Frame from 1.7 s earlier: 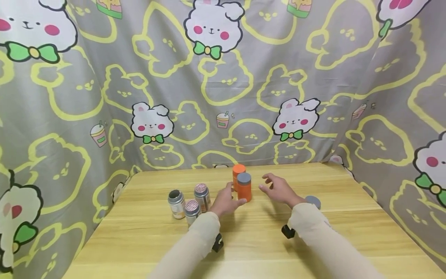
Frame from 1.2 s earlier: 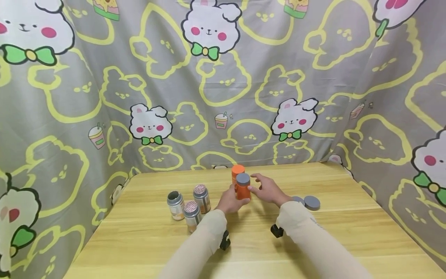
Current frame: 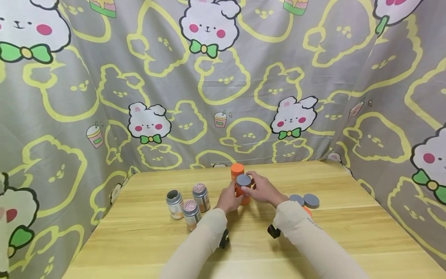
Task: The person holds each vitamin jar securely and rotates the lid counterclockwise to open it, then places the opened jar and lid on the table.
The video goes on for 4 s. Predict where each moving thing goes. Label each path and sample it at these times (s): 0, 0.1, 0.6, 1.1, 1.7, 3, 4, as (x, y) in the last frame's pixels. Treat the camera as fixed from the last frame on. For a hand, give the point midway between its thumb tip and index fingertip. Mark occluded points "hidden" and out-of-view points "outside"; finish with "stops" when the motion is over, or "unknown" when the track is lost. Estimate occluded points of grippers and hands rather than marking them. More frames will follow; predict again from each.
orange vitamin jar: (242, 194) (243, 195) (242, 204) (242, 204) (242, 206) stops
gray jar lid: (244, 180) (245, 181) (247, 189) (247, 191) (248, 194) stops
left hand: (244, 188) (245, 190) (246, 202) (245, 206) (245, 209) stops
right hand: (245, 182) (244, 183) (243, 193) (242, 194) (242, 197) (243, 200) (246, 200)

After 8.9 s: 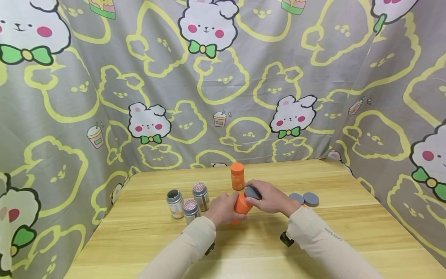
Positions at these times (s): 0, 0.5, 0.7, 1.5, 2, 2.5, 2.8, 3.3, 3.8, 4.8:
orange vitamin jar: (241, 208) (237, 206) (234, 206) (225, 203) (222, 202) (218, 202) (216, 200) (215, 199) stops
gray jar lid: (253, 194) (262, 193) (268, 193) (287, 196) (300, 198) (307, 200) (312, 201) (316, 204) (317, 207) (317, 210)
left hand: (244, 210) (240, 209) (237, 209) (228, 206) (224, 205) (221, 204) (219, 203) (217, 202) stops
right hand: (245, 194) (255, 193) (261, 193) (282, 196) (294, 198) (302, 200) (307, 202) (312, 206) (313, 209) (315, 215)

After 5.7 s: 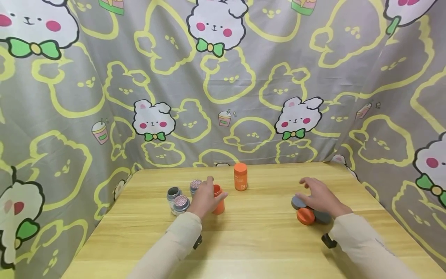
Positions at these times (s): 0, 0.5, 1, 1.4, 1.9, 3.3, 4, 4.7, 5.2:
orange vitamin jar with printed label: (241, 180) (241, 180) (241, 180) (242, 180) (246, 185) (247, 203) (247, 206) stops
orange jar lid: (240, 167) (240, 167) (240, 167) (241, 167) (246, 173) (256, 189) (254, 193) (256, 195) (257, 196)
left hand: (221, 187) (240, 188) (241, 199) (240, 201) (241, 202) (245, 205) (249, 211) stops
right hand: (299, 190) (264, 181) (245, 175) (243, 175) (245, 175) (249, 191) (248, 196) (248, 199) (249, 201)

